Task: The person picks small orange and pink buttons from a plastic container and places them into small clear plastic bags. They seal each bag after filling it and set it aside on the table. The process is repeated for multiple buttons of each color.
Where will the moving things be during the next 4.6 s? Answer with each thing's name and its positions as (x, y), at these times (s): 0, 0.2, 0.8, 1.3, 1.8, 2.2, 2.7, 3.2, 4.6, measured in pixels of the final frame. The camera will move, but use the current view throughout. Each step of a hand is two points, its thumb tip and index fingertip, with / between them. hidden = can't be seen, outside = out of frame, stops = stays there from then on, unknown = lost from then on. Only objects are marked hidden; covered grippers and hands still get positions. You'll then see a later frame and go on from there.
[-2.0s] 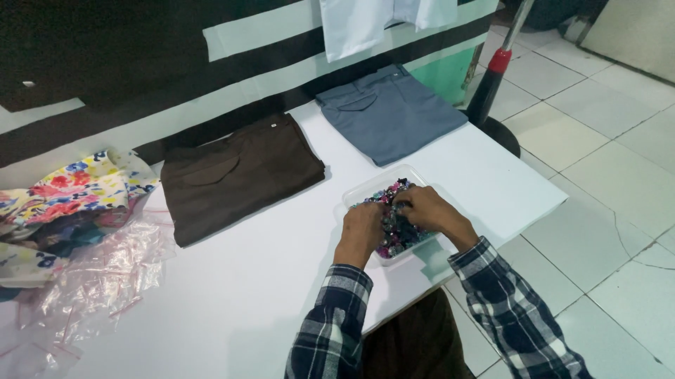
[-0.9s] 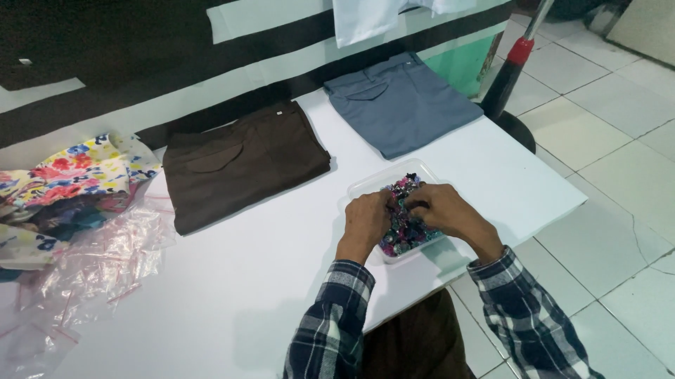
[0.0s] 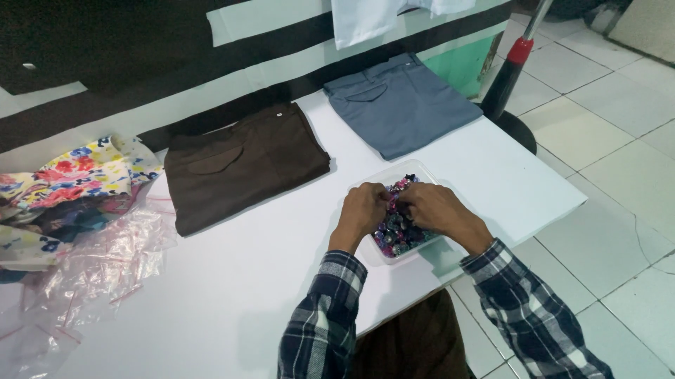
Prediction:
left hand: (382, 202)/(390, 198) (381, 210)/(391, 199) (375, 208)/(379, 207) (380, 205)/(384, 206) (389, 205)/(392, 200) (389, 200)/(394, 189) (400, 193)/(394, 181) (376, 204)/(380, 203) (391, 199)/(398, 189)
right hand: (410, 207)/(400, 201) (410, 206)/(399, 194) (410, 196)/(396, 191) (399, 200)/(397, 195) (399, 204)/(393, 192) (405, 202)/(399, 189) (408, 190)/(411, 181) (409, 201)/(394, 193) (409, 202)/(401, 195)

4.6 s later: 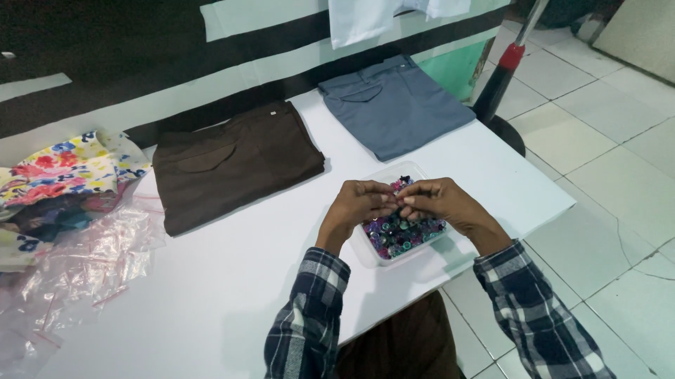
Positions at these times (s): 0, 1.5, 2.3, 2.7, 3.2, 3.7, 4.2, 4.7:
four pink buttons: (397, 198) (397, 193) (394, 193) (396, 194) (343, 218) (293, 241) (246, 262) (246, 264)
left hand: (387, 199)/(394, 189) (384, 200)/(392, 182) (382, 195)/(391, 182) (388, 195)/(392, 182) (340, 208)/(338, 200) (243, 268)/(242, 256) (249, 271)/(240, 254) (287, 246)/(281, 234)
right hand: (405, 203)/(398, 195) (418, 198)/(401, 184) (411, 190)/(398, 183) (406, 197)/(398, 186) (347, 211)/(341, 201) (246, 263)/(242, 257) (250, 266)/(243, 254) (291, 247)/(285, 235)

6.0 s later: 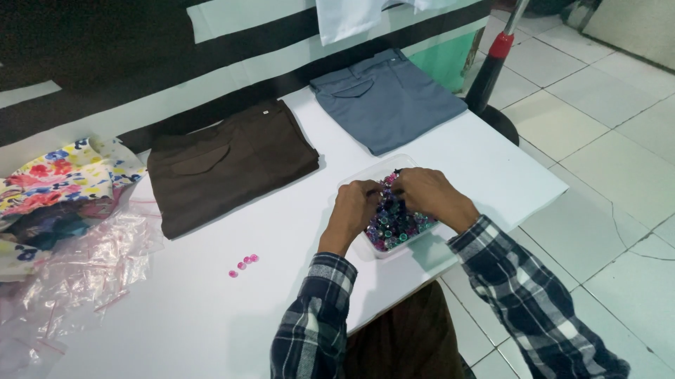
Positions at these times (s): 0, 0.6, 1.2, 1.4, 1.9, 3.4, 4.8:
pair of pink buttons: hidden hidden hidden hidden hidden (264, 261) (251, 268)
left hand: (375, 195)/(384, 190) (375, 198)/(382, 189) (382, 206)/(388, 194) (383, 204)/(390, 194) (388, 206)/(390, 198) (260, 269)/(250, 258) (243, 282)/(232, 271)
right hand: (401, 196)/(399, 192) (398, 194)/(391, 189) (414, 200)/(407, 198) (407, 200)/(397, 196) (420, 201)/(413, 198) (261, 274)/(253, 255) (249, 272)/(248, 258)

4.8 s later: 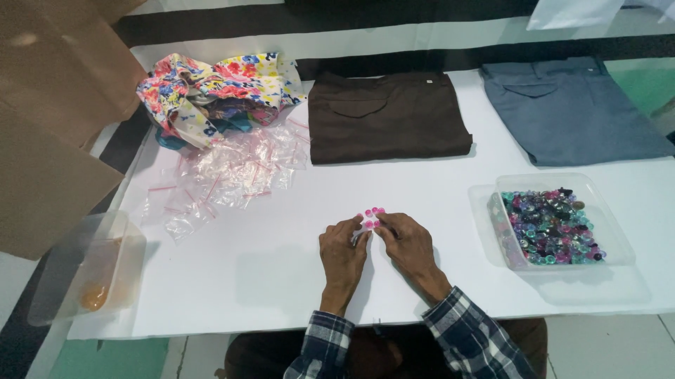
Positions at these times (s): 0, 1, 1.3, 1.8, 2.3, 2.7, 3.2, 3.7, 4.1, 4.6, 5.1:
left hand: (368, 233)/(361, 219) (511, 225)/(519, 215) (515, 235)/(524, 235) (513, 227)/(516, 228) (514, 232)/(518, 232) (517, 232)/(529, 221) (554, 227)/(553, 218) (545, 231)/(550, 223) (525, 232)/(534, 228) (526, 233)/(533, 225) (533, 227)/(544, 221)
right hand: (376, 227)/(378, 214) (545, 208)/(535, 197) (568, 243)/(557, 238) (563, 217)/(554, 211) (590, 244)/(571, 237) (560, 221)/(556, 219) (574, 218)/(562, 215) (577, 224)/(559, 222) (572, 236)/(570, 232) (565, 235)/(553, 233) (565, 224)/(552, 221)

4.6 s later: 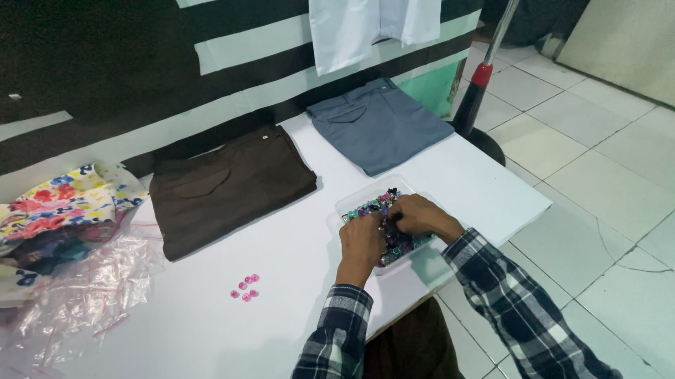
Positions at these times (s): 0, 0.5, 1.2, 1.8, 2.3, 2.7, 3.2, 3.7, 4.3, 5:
pair of pink buttons: hidden hidden hidden hidden hidden hidden (391, 209) (390, 212) (391, 211) (343, 231)
left hand: (376, 233)/(379, 224) (377, 227)/(383, 218) (378, 222)/(385, 213) (374, 226)/(382, 220) (390, 228)/(389, 217) (389, 223)/(389, 213) (387, 217)/(389, 208) (391, 217)/(388, 206) (391, 217)/(390, 204) (345, 236)/(340, 229)
right hand: (398, 223)/(393, 224) (393, 216)/(385, 217) (392, 212)/(387, 212) (401, 233)/(399, 230) (389, 217)/(387, 220) (398, 215)/(393, 204) (396, 205)/(390, 206) (395, 218)/(390, 205) (395, 217)/(391, 205) (349, 233)/(346, 221)

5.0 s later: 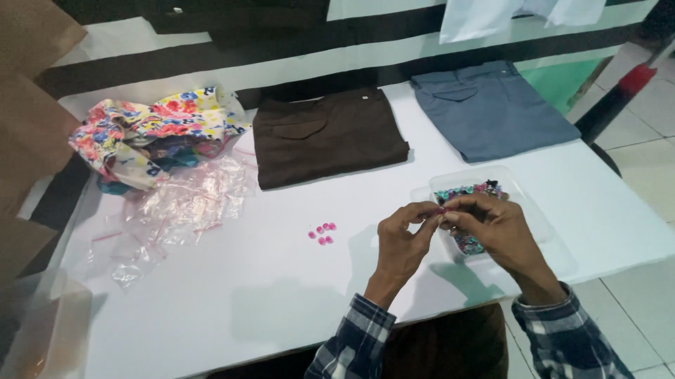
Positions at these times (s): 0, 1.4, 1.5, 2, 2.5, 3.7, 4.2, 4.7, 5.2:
pair of pink buttons: (441, 212) (319, 255) (319, 255) (321, 254) (321, 248) (321, 247) (319, 247) (312, 250) hidden
left hand: (442, 216)/(439, 209) (320, 259)/(315, 247) (319, 260)/(315, 247) (318, 260)/(305, 242) (320, 257)/(308, 241) (320, 258)/(309, 242) (315, 261)/(308, 244) (305, 253)/(302, 244) (210, 220)/(208, 205)
right hand: (446, 215)/(445, 202) (327, 255)/(328, 241) (326, 258)/(329, 243) (329, 259)/(332, 242) (329, 256)/(331, 240) (328, 253)/(333, 239) (329, 254)/(333, 238) (326, 247)/(327, 236) (243, 201)/(241, 193)

